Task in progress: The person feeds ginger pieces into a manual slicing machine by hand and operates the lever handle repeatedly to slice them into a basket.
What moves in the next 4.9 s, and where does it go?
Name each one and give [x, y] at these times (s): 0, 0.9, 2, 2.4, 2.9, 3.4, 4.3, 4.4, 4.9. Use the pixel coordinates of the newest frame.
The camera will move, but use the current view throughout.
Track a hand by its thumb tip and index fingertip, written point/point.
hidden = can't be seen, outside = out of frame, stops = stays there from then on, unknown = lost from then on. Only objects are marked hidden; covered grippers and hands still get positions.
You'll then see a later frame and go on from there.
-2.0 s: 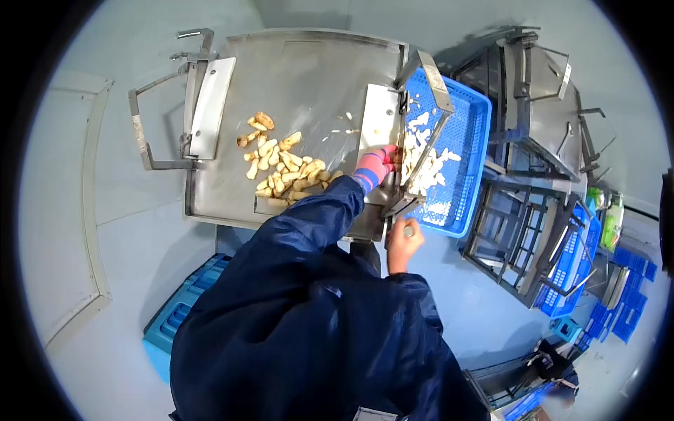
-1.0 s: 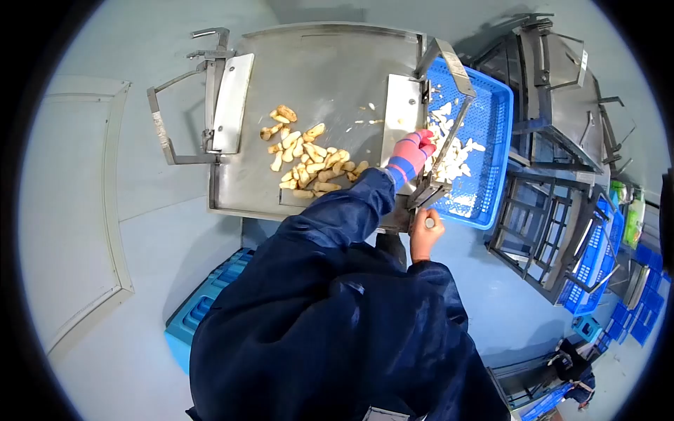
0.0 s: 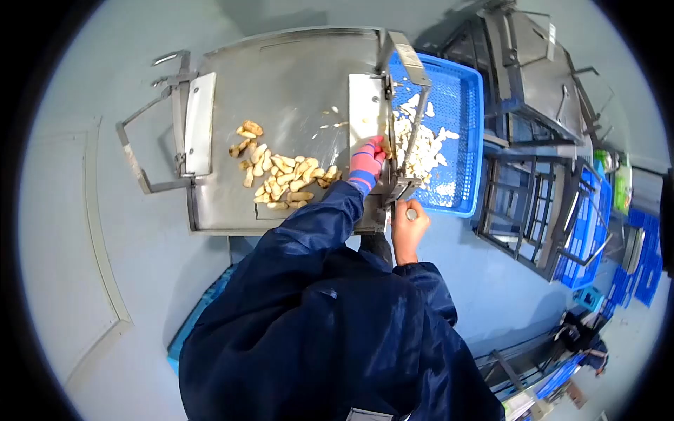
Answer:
pale ginger piece: hidden hidden hidden hidden hidden [349, 136] [386, 143] stops
thick brownish ginger piece: [253, 128] [253, 128] [253, 128] [253, 128] [253, 129] [345, 118] [341, 123] stops
left hand: [382, 155]/[381, 140] [386, 152]/[385, 138] [384, 151]/[384, 142] [390, 140]/[391, 138] [242, 124]/[229, 117] [350, 142]/[351, 129] [386, 147]/[381, 135] stops

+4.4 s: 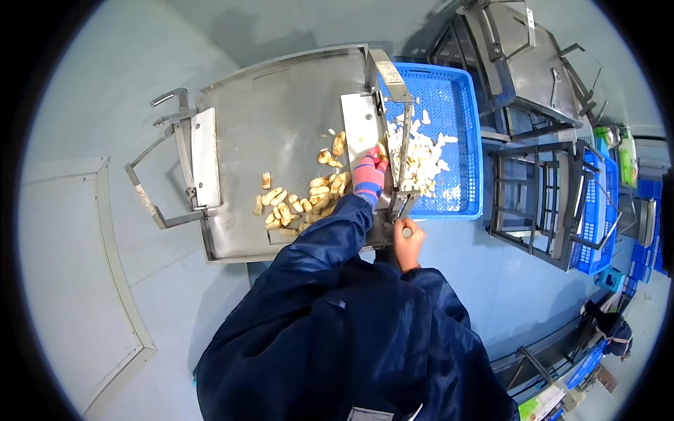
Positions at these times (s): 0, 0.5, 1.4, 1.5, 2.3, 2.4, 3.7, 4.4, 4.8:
thick brownish ginger piece: [338, 144] [338, 144] [338, 144] [338, 144] [380, 155] [382, 153] [386, 151] [398, 142] hidden
left hand: [383, 162]/[378, 149] [383, 164]/[380, 150] [381, 158]/[378, 147] [385, 155]/[383, 148] [382, 155]/[375, 147] [381, 157]/[377, 149] [385, 157]/[383, 148] [405, 151]/[401, 144] [341, 161]/[334, 150]

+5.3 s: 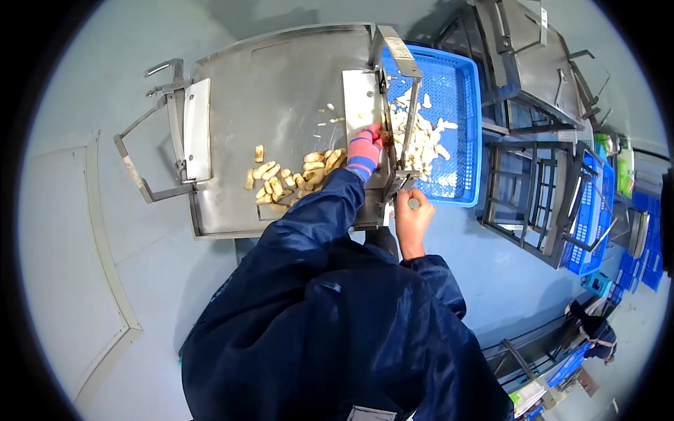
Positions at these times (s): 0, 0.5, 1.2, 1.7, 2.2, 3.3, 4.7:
left hand: [380, 141]/[377, 125] [381, 141]/[378, 127] [385, 142]/[381, 127] [384, 143]/[386, 133] [389, 129]/[391, 123] [382, 142]/[379, 133] [385, 130]/[385, 130]

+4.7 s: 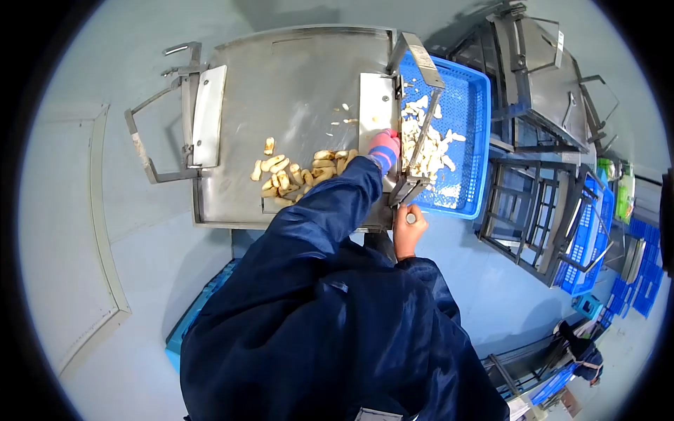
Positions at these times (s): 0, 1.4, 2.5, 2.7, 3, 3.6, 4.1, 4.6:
pale ginger piece: hidden hidden hidden hidden hidden hidden [360, 150] [394, 145]
left hand: [397, 136]/[397, 135] [391, 144]/[389, 135] [391, 146]/[394, 134] [393, 146]/[395, 134] [393, 145]/[393, 136] [371, 118]/[373, 108] [358, 145]/[359, 136] [395, 148]/[392, 140]

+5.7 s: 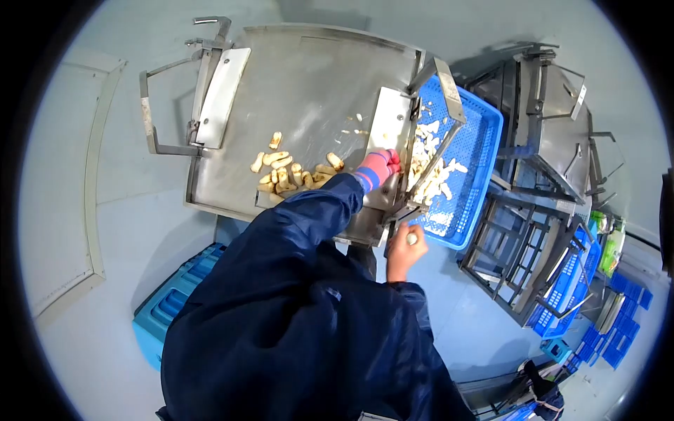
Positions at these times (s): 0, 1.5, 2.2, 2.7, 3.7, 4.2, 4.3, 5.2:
pale ginger piece: hidden hidden [385, 164] [398, 159] [403, 157] [404, 156] hidden hidden
left hand: [398, 167]/[396, 164] [417, 167]/[421, 164] [382, 174]/[386, 166] [399, 160]/[395, 154] [400, 162]/[399, 156] [400, 156]/[402, 154] [409, 153]/[411, 153] [385, 179]/[394, 147]

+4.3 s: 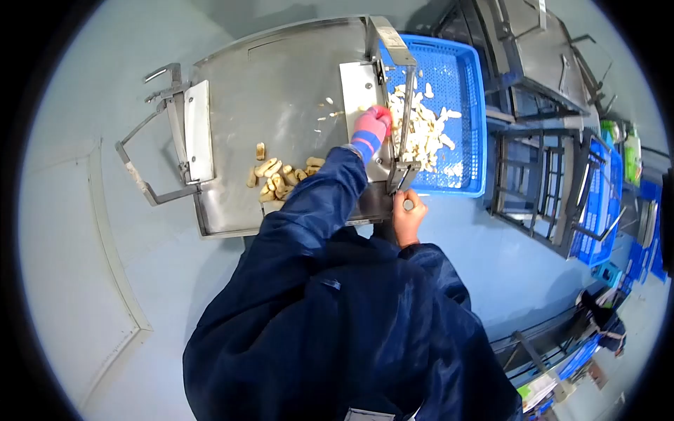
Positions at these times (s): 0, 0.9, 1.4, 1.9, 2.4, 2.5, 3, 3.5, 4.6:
pale ginger piece: hidden [371, 140] [383, 125] [384, 122] [386, 124] [387, 124] [388, 125] hidden hidden
short ginger piece: [315, 162] [315, 162] [315, 162] [315, 162] [315, 162] [315, 162] [315, 162] [315, 162] [384, 123]
left hand: [388, 117]/[390, 115] [373, 149]/[370, 115] [382, 131]/[377, 116] [383, 134]/[380, 117] [386, 133]/[383, 119] [385, 133]/[383, 119] [383, 134]/[385, 121] [389, 122]/[390, 109] [378, 126]/[374, 116]

